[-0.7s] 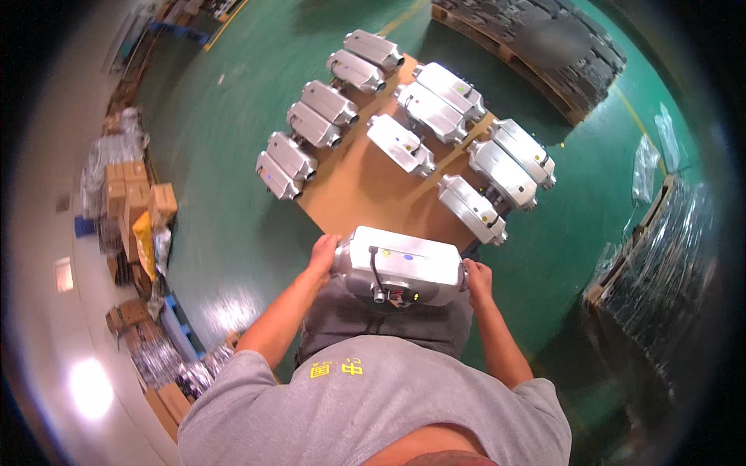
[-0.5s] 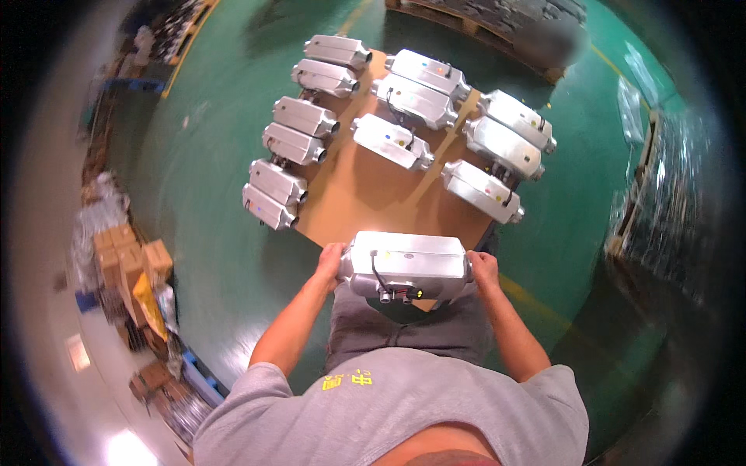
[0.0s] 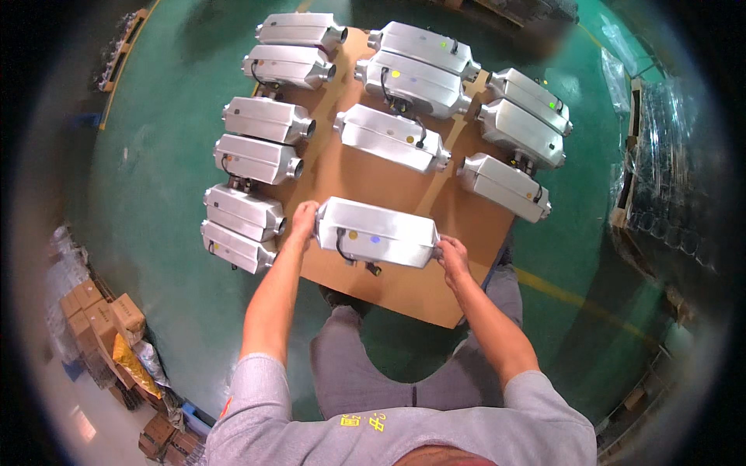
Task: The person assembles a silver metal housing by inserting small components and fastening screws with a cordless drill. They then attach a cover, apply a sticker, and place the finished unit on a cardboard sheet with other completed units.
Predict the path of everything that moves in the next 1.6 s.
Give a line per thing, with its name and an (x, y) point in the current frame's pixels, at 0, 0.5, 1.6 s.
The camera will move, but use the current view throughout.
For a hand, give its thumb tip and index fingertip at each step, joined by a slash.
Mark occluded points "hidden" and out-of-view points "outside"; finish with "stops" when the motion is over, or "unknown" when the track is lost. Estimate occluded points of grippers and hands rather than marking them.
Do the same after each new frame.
silver metal heater housing: (377, 232) (377, 185) (373, 180)
left hand: (315, 205)/(317, 204) (326, 153)/(326, 151) (366, 293)/(364, 277)
right hand: (438, 241)/(437, 236) (429, 200)/(428, 197) (533, 293)/(532, 290)

